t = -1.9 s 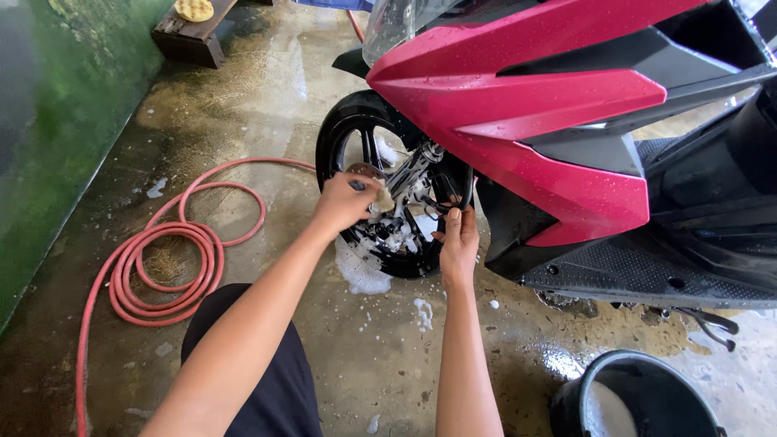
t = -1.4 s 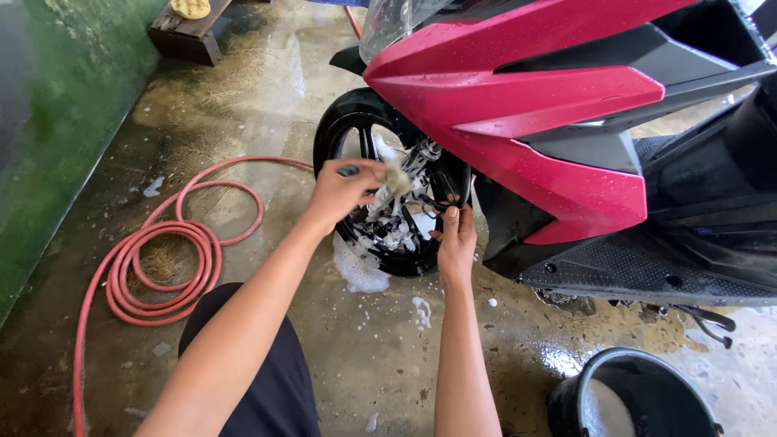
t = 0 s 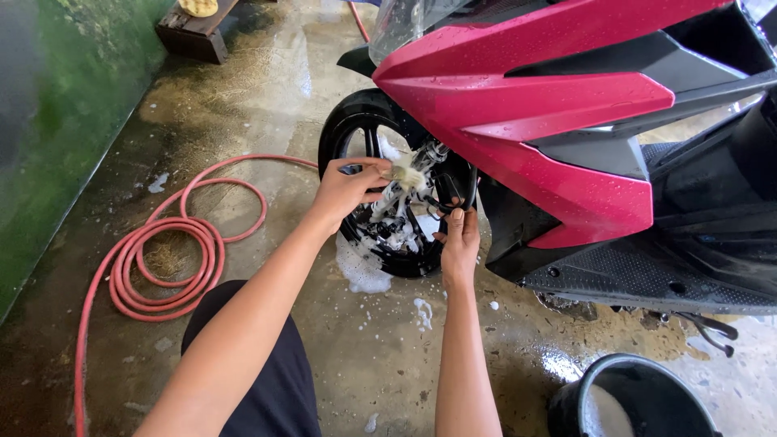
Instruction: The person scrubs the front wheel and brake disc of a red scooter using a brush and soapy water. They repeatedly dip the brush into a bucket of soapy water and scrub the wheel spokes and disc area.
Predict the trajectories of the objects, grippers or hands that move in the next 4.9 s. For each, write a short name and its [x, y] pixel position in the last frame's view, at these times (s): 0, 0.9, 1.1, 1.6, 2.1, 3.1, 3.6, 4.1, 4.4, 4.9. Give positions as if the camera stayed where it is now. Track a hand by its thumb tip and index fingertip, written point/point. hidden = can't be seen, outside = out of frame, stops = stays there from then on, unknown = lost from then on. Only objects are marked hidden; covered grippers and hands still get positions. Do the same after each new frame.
left hand: [379, 170]/[392, 164] [381, 163]/[390, 153] [377, 173]/[389, 166] [381, 160]/[392, 153] [380, 185]/[386, 172] [376, 163]/[385, 154] [373, 174]/[382, 169] [383, 161]/[388, 156] [378, 166]/[387, 159] [378, 153]/[385, 148]

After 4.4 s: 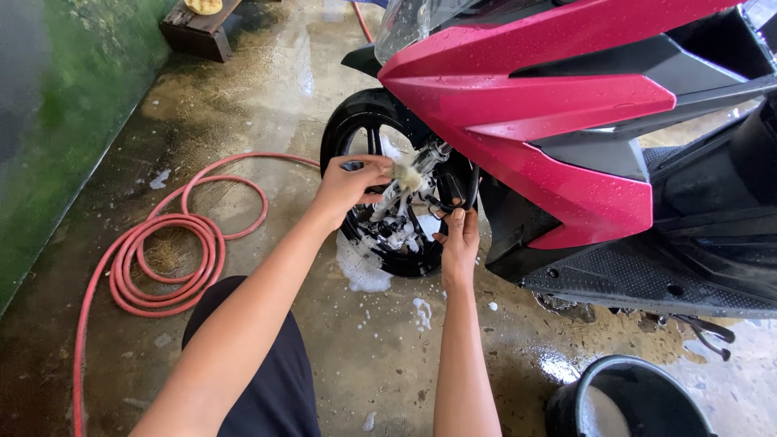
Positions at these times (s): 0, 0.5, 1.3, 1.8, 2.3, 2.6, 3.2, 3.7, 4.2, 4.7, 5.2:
small paintbrush with black-tipped handle: [381, 171] [385, 158] [376, 161] [380, 158] [378, 171] [381, 169] [382, 176] [378, 180] [409, 208] [440, 204] [416, 198]
left hand: [380, 167]/[389, 160] [381, 154]/[388, 148] [372, 152]/[380, 151] [374, 151]/[385, 147] [377, 169]/[385, 163] [379, 162]/[387, 160] [385, 171]/[393, 167] [377, 174]/[384, 173] [425, 202]/[423, 197] [362, 177]/[368, 154] [356, 203]/[373, 184]
right hand: [461, 211]/[454, 200] [462, 211]/[454, 201] [461, 211]/[453, 201] [461, 211]/[453, 202] [462, 211]/[454, 202] [461, 212]/[453, 203] [459, 212]/[451, 202] [459, 213]/[460, 210] [402, 225]/[420, 202] [437, 200]/[442, 198] [414, 201]/[416, 189]

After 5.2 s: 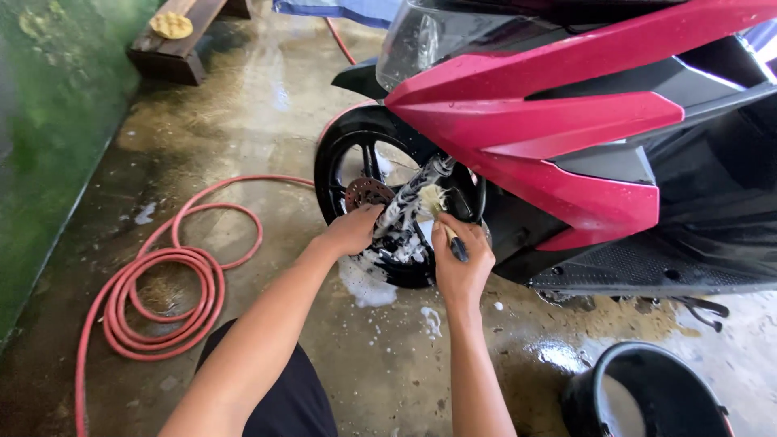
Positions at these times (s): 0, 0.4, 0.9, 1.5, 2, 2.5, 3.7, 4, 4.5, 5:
left hand: [372, 226]/[385, 205] [355, 224]/[369, 196] [395, 184]/[422, 148] [384, 187]/[426, 149] [381, 187]/[422, 147] [379, 182]/[421, 144] [374, 186]/[421, 140] [371, 188]/[420, 140] [372, 188]/[420, 141] [375, 190]/[424, 149]
right hand: [443, 225]/[444, 214] [449, 229]/[444, 222] [453, 233]/[452, 220] [449, 246]/[449, 224] [452, 242]/[454, 222] [440, 244]/[436, 225] [443, 247]/[437, 230] [433, 248]/[431, 228] [443, 246]/[435, 226] [443, 250]/[435, 235]

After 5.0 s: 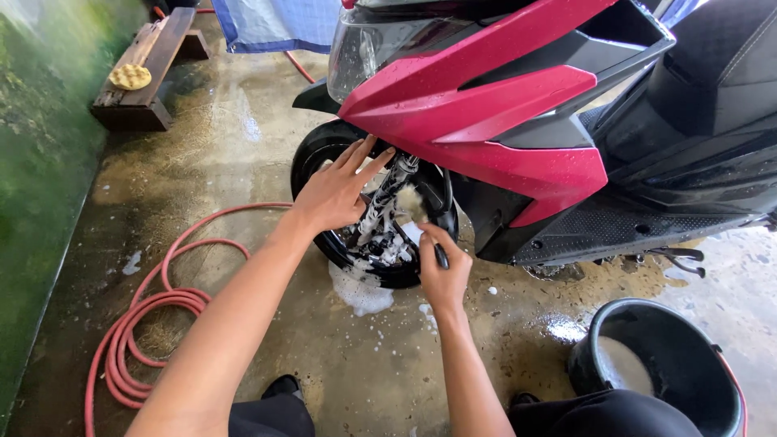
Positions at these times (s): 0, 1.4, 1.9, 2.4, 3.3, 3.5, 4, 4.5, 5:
small paintbrush with black-tipped handle: [425, 227] [418, 229] [419, 232] [424, 245] [418, 243] [418, 245] [422, 245] [414, 244] [413, 241]
right hand: [426, 240]/[416, 227] [419, 247]/[410, 232] [419, 245]/[408, 235] [429, 254]/[418, 242] [421, 253]/[414, 240] [418, 252]/[412, 240] [423, 255]/[416, 244] [413, 254]/[404, 241] [415, 250]/[406, 237]

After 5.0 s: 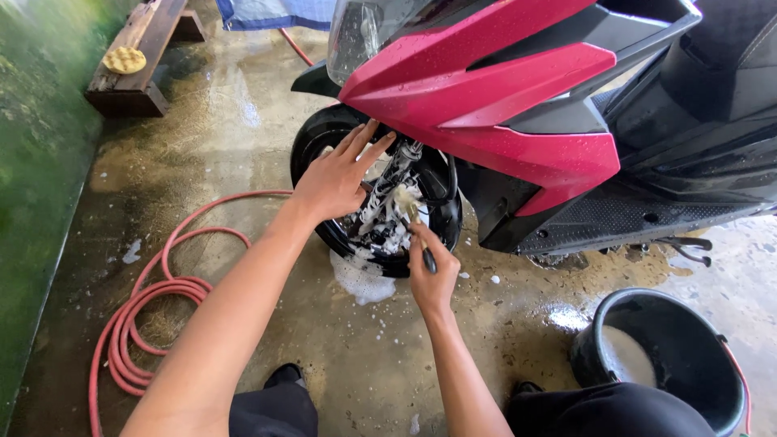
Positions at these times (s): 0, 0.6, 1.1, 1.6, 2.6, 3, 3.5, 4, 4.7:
small paintbrush with black-tipped handle: [418, 231] [411, 232] [411, 234] [428, 222] [427, 220] [422, 224] [421, 224] [430, 217] [434, 193]
right hand: [420, 240]/[410, 227] [410, 244]/[401, 234] [411, 245]/[404, 234] [426, 235]/[418, 225] [426, 235]/[418, 220] [419, 236]/[409, 224] [419, 238]/[411, 223] [427, 232]/[418, 217] [437, 207]/[428, 194]

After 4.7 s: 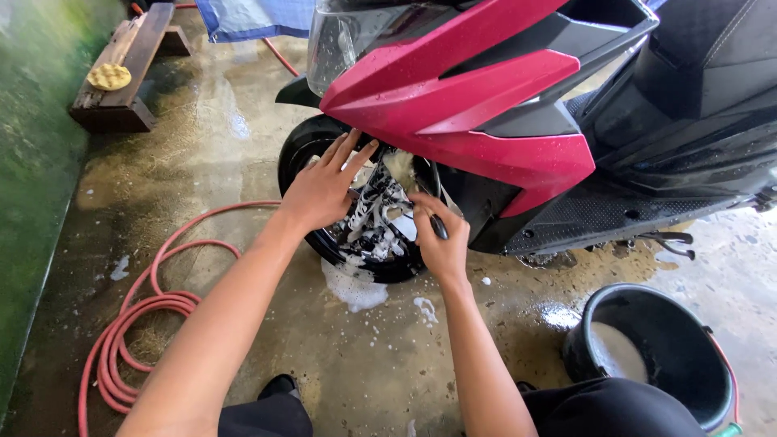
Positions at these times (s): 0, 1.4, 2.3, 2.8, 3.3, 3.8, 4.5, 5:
small paintbrush with black-tipped handle: [419, 197] [411, 209] [413, 218] [460, 247] [633, 264] [591, 307] [669, 295] [680, 296]
left hand: [341, 191]/[376, 140] [337, 191]/[378, 141] [339, 193]/[374, 142] [419, 215]/[464, 203] [504, 265]/[564, 249] [518, 276]/[578, 253] [533, 268]/[589, 251] [535, 266]/[587, 249]
right hand: [422, 210]/[413, 198] [414, 225]/[405, 215] [414, 227]/[404, 220] [470, 256]/[458, 246] [630, 268]/[629, 257] [596, 308]/[594, 307] [666, 298]/[665, 293] [678, 298]/[677, 291]

